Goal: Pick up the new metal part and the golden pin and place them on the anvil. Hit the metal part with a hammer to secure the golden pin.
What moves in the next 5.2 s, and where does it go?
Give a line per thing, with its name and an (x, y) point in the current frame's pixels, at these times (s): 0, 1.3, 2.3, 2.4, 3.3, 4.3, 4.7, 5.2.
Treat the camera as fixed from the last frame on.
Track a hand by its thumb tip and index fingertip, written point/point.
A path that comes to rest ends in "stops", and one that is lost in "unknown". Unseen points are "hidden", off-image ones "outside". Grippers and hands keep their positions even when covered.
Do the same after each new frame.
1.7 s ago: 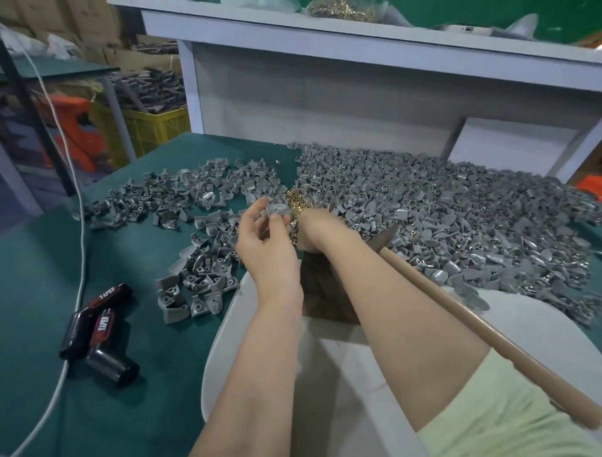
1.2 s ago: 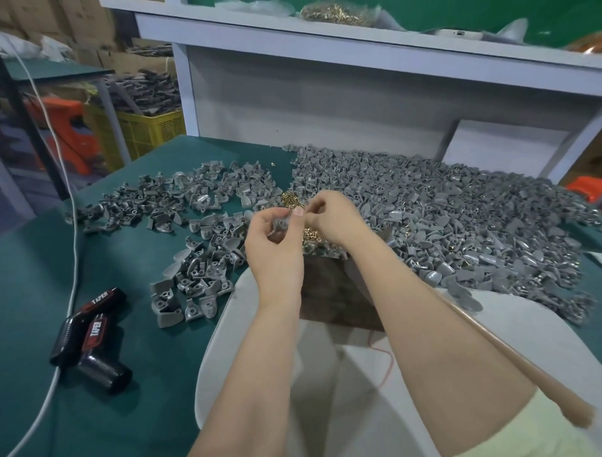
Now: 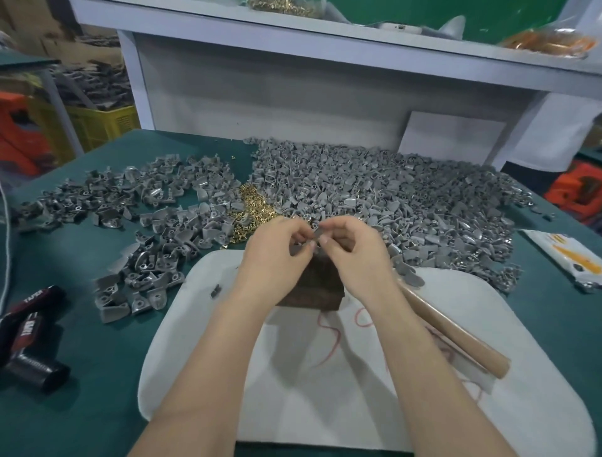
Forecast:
small grey metal part: (311, 241) (307, 251) stops
tiny golden pin: (317, 236) (307, 245) (310, 245) (310, 250) hidden hidden hidden hidden
left hand: (313, 241)/(316, 235) (300, 243)/(305, 245) stops
right hand: (320, 237)/(316, 226) (313, 243)/(310, 245) (317, 239)/(309, 240) (325, 236)/(314, 236) (310, 243)/(309, 248) (314, 246)/(306, 242) (312, 245)/(310, 245) (313, 243)/(311, 245)

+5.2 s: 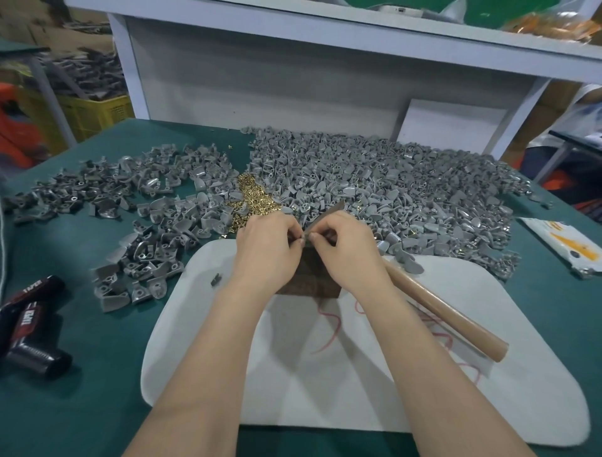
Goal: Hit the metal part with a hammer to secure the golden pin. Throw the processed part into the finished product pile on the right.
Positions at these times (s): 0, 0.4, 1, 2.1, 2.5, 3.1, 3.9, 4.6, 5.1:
hammer with wooden handle: (412, 288) (353, 243) (369, 226) (364, 257) (368, 244) (381, 227) (393, 278) stops
small grey metal part: hidden hidden hidden hidden hidden hidden hidden (233, 188) (254, 181)
left hand: (300, 235)/(302, 236) (301, 236)/(303, 239) (299, 233)/(299, 238) (297, 235)/(297, 240) (297, 235)/(299, 242) (295, 232)/(297, 241) (256, 194)/(252, 179) (231, 189)/(224, 171) (255, 184)/(252, 170)
right hand: (313, 232)/(310, 234) (364, 229)/(363, 232) (369, 241)/(359, 191) (355, 265)/(329, 218) (363, 250)/(339, 207) (373, 236)/(371, 208) (322, 184)/(349, 139) (252, 185)/(240, 185) (266, 183)/(261, 176)

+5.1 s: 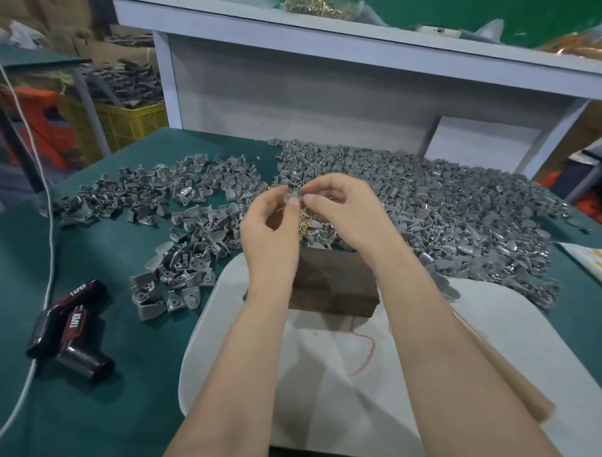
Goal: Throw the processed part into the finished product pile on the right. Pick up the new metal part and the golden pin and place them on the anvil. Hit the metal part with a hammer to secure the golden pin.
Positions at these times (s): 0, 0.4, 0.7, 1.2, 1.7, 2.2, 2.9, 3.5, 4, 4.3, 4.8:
hammer with wooden handle: (475, 341) (475, 341) (475, 341) (475, 341) (475, 341) (475, 341) (475, 341) (381, 240) (391, 239) (422, 240) (353, 219)
small grey metal part: (293, 197) (242, 202) (249, 198) (262, 197) (353, 248) (347, 259) (348, 259) (348, 259) (343, 256) (342, 257) (336, 253)
tiny golden pin: hidden hidden hidden hidden (370, 247) (357, 252) (352, 254) (348, 256) (343, 253) (342, 255) hidden
left hand: (294, 199)/(291, 186) (238, 206)/(230, 197) (254, 199)/(247, 196) (262, 202)/(261, 191) (348, 249)/(360, 237) (339, 252)/(339, 244) (328, 255)/(334, 253) (337, 252)/(342, 257) (332, 250)/(334, 256) stops
right hand: (304, 198)/(300, 192) (275, 235)/(277, 235) (259, 233)/(260, 229) (275, 220)/(278, 225) (375, 249)/(366, 243) (361, 251)/(357, 250) (354, 244)/(343, 238) (382, 239)/(381, 238) (394, 253)/(397, 247) (411, 252)/(402, 201) (338, 246)/(337, 244)

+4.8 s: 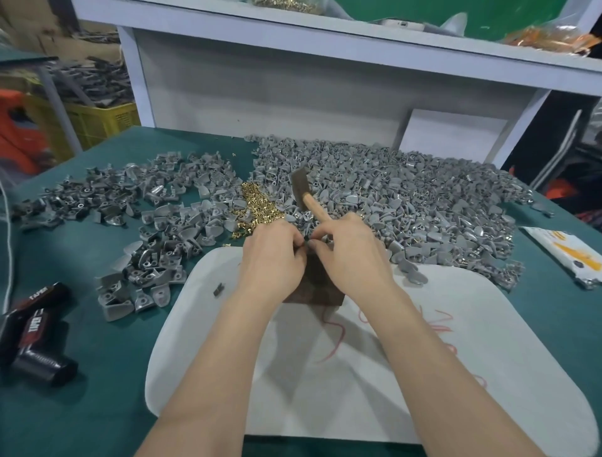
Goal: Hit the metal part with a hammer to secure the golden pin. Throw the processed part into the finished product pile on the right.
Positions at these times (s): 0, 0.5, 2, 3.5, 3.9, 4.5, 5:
hammer with wooden handle: (318, 210) (318, 211) (359, 250) (389, 294) stops
small grey metal part: hidden hidden hidden hidden hidden (228, 188) (195, 201)
left hand: (302, 243)/(304, 250) (302, 243)/(301, 255) (302, 244)/(304, 251) (257, 202)/(252, 186) (223, 214)/(215, 197) (224, 191)/(229, 183) (188, 206)/(182, 194)
right hand: (308, 238)/(308, 235) (311, 236)/(308, 241) (362, 247)/(333, 208) (325, 183)/(344, 140) (248, 225)/(245, 221) (244, 200)/(233, 176) (216, 228)/(222, 233)

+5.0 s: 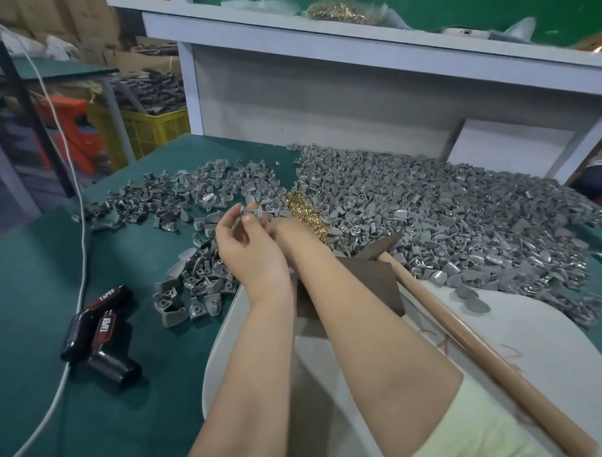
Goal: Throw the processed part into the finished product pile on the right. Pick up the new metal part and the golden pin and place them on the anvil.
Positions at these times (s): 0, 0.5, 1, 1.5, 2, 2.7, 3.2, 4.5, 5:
small grey metal part: (251, 213) (257, 212) (333, 210) (377, 271) (371, 274) (371, 273) (372, 274) (351, 250) (378, 270)
tiny golden pin: hidden hidden (344, 199) (385, 254) hidden hidden (370, 268) hidden (391, 247)
left hand: (244, 217)/(241, 206) (254, 219)/(249, 211) (326, 213)/(329, 194) (369, 268)/(380, 261) (370, 267)/(367, 268) (367, 268)/(364, 271) (369, 268)/(366, 269) (339, 227)/(338, 228) (366, 258)/(366, 263)
right hand: (264, 238)/(268, 243) (271, 232)/(276, 239) (348, 202)/(339, 196) (388, 256)/(385, 253) (378, 261)/(372, 264) (373, 262)/(369, 265) (373, 266)/(366, 262) (353, 254)/(349, 246) (391, 251)/(387, 244)

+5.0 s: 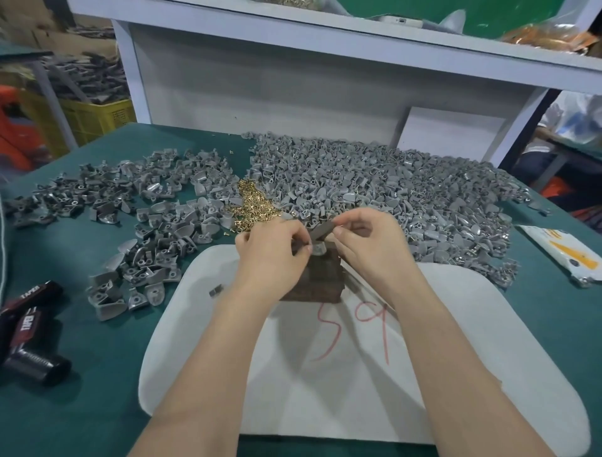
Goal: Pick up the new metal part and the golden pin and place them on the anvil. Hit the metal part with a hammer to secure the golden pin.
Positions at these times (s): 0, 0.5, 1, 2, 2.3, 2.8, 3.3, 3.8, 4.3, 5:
hammer with wooden handle: (325, 229) (325, 229) (325, 229) (325, 229) (325, 229) (325, 229) (325, 229) (325, 229) (359, 246) (363, 238)
tiny golden pin: (333, 226) (322, 224) (317, 240) hidden hidden (312, 245) (313, 244) (316, 245) stops
left hand: (309, 238)/(309, 242) (317, 228)/(321, 229) (314, 239)/(313, 235) (300, 244)/(307, 242) (306, 242)/(311, 241) (309, 241)/(310, 243) (309, 241)/(310, 244) (310, 241)/(310, 243) (309, 244)/(310, 247) (307, 244)/(310, 250)
right hand: (333, 230)/(328, 223) (325, 231)/(324, 218) (322, 239)/(317, 240) (321, 233)/(312, 222) (321, 239)/(314, 235) (315, 243)/(310, 242) (316, 242)/(317, 245) (315, 243)/(316, 246) (360, 257)/(369, 260) (381, 262)/(359, 211)

